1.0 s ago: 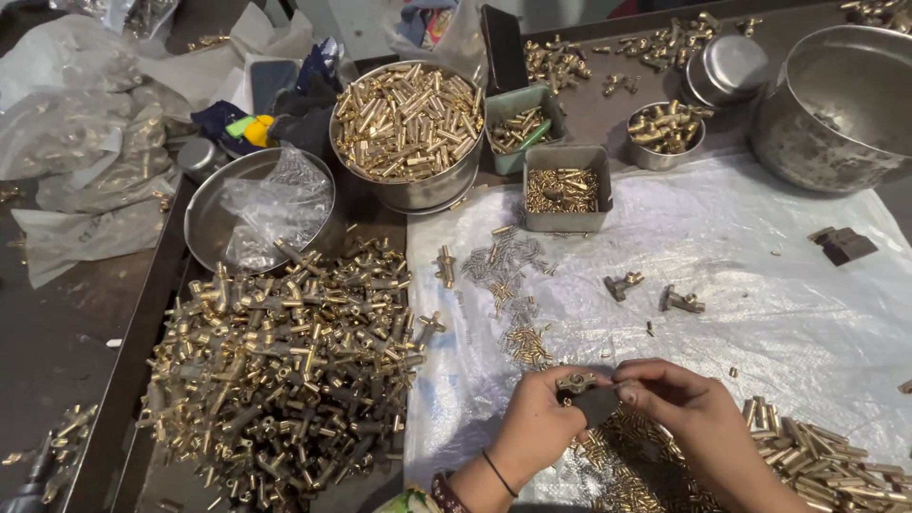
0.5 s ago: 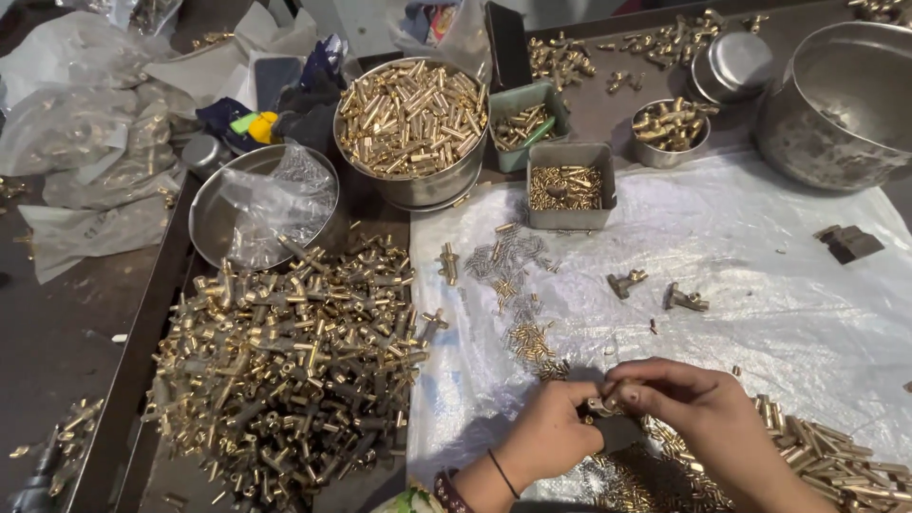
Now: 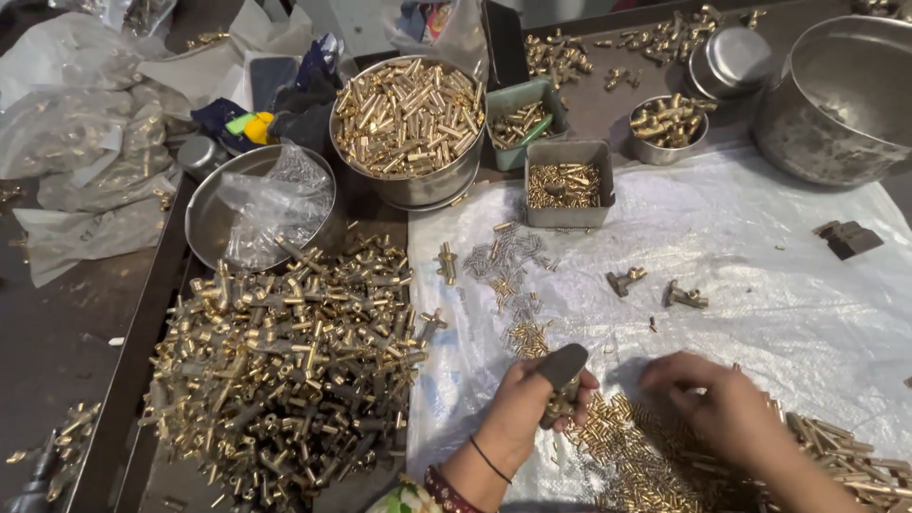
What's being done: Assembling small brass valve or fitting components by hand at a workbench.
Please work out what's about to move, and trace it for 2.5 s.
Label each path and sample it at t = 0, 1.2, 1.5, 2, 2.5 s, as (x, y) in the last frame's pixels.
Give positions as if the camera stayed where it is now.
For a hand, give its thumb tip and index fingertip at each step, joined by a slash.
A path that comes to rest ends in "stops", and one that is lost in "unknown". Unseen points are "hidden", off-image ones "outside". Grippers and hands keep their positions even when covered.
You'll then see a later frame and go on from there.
brass valve fitting assembly: (561, 400) (578, 409) (578, 410) (575, 413) (498, 341)
brass T-shaped valve body: (684, 296) (684, 296) (684, 296) (668, 307) hidden
left hand: (572, 356)/(589, 385) (573, 371)/(593, 385) (576, 376)/(594, 387) (593, 374)/(603, 383) (513, 352)/(526, 332)
right hand: (666, 381)/(651, 374) (604, 401)/(603, 385) (605, 397)/(606, 384) (679, 318)/(681, 293) (556, 330)/(532, 309)

